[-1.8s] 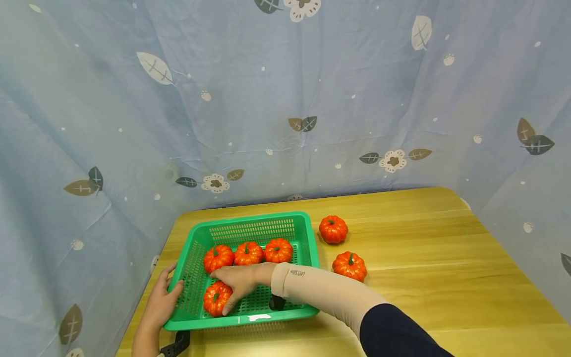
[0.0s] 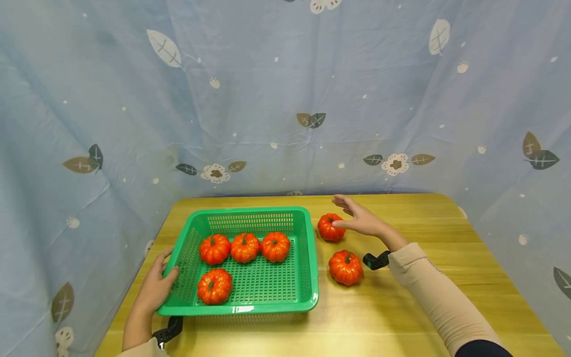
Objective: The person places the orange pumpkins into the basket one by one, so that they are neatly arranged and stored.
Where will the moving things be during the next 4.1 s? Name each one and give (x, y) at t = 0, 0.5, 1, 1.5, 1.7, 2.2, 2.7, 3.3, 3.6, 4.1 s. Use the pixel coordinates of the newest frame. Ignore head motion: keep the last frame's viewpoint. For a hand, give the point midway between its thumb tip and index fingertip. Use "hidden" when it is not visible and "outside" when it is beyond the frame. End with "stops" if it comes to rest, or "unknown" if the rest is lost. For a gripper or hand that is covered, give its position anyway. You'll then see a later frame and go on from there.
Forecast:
orange pumpkin: (345, 268) (345, 268) (345, 268) (345, 268) (347, 267) (346, 267) (348, 250) (330, 220) (297, 218) (252, 238)
right hand: (330, 209) (360, 237) (354, 261) (349, 266) (347, 266) (343, 265) (345, 247) (326, 217) (293, 216) (246, 236)

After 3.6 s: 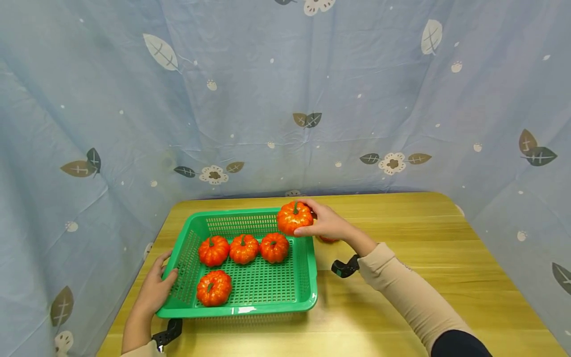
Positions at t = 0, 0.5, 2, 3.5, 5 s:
orange pumpkin: (294, 218) (250, 239) (242, 284) stops
right hand: (291, 217) (245, 238) (239, 285) (270, 210) (329, 225)

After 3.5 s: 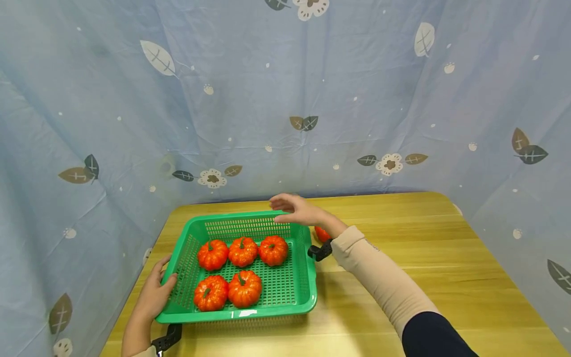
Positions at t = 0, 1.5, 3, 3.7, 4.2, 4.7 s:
orange pumpkin: (325, 232) (328, 227) (316, 199) (278, 241) (273, 272) (275, 280)
right hand: (269, 213) (328, 226) (313, 197) (275, 240) (268, 272) (271, 281)

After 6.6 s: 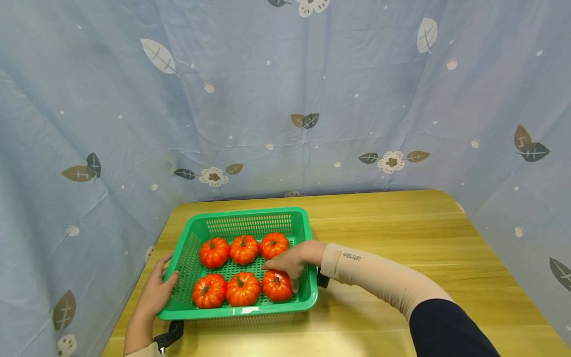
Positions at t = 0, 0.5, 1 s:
right hand: (274, 283) (275, 278) (274, 260)

